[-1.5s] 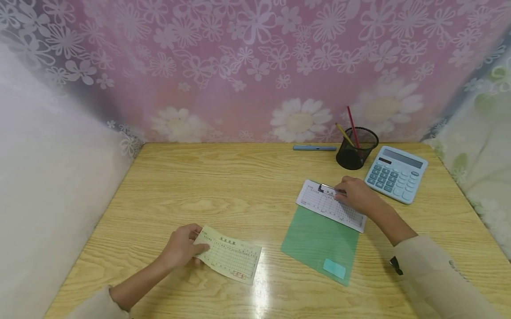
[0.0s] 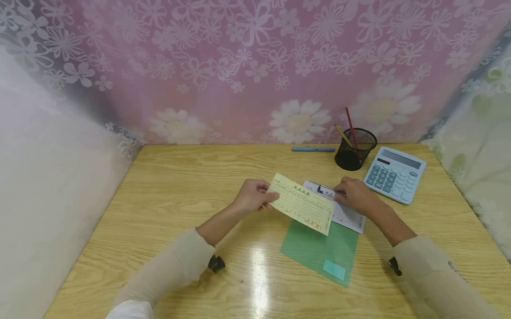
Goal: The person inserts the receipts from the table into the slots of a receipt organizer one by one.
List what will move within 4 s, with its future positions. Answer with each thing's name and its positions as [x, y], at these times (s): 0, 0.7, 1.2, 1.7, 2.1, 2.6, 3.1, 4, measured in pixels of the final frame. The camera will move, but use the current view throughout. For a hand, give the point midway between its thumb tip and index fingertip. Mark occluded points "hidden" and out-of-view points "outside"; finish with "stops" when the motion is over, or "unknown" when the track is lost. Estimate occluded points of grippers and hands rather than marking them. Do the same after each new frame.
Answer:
yellow receipt: [301, 204] [320, 209] [329, 212] [330, 211] [332, 209] [333, 207] [332, 208] [323, 199]
left hand: [282, 196] [300, 204] [303, 207] [309, 207] [310, 203] [314, 202] [314, 203] [297, 203]
right hand: [338, 195] [338, 195] [338, 195] [339, 197] [340, 196] [340, 197] [338, 196] [326, 187]

